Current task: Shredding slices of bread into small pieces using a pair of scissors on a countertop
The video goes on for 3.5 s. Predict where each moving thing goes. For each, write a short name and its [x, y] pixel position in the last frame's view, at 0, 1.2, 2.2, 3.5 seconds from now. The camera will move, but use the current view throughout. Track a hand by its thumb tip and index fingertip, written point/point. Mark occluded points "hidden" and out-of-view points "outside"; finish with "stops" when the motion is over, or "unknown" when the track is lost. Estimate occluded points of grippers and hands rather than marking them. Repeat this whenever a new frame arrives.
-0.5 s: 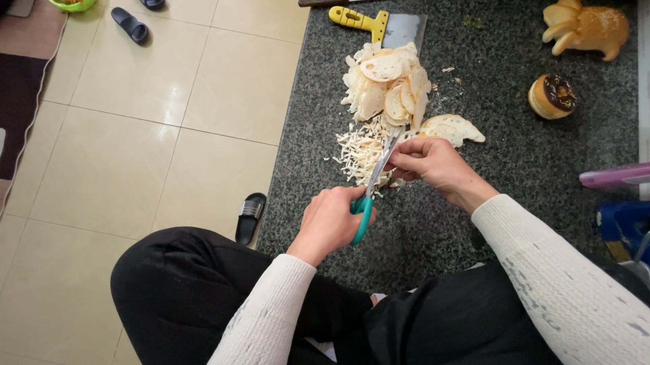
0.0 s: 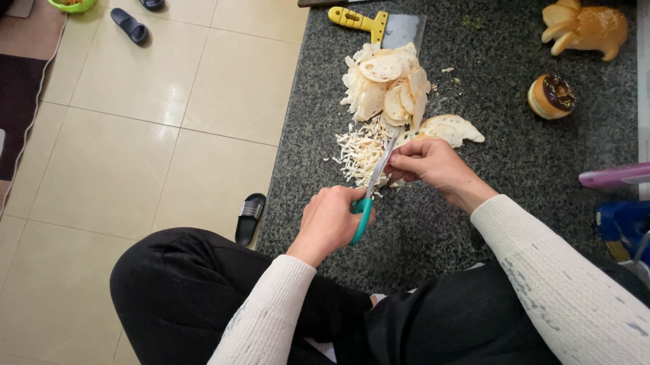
left hand: [375, 213]/[369, 212] [379, 211]/[372, 199] [378, 206]/[370, 189] [378, 213]/[370, 215]

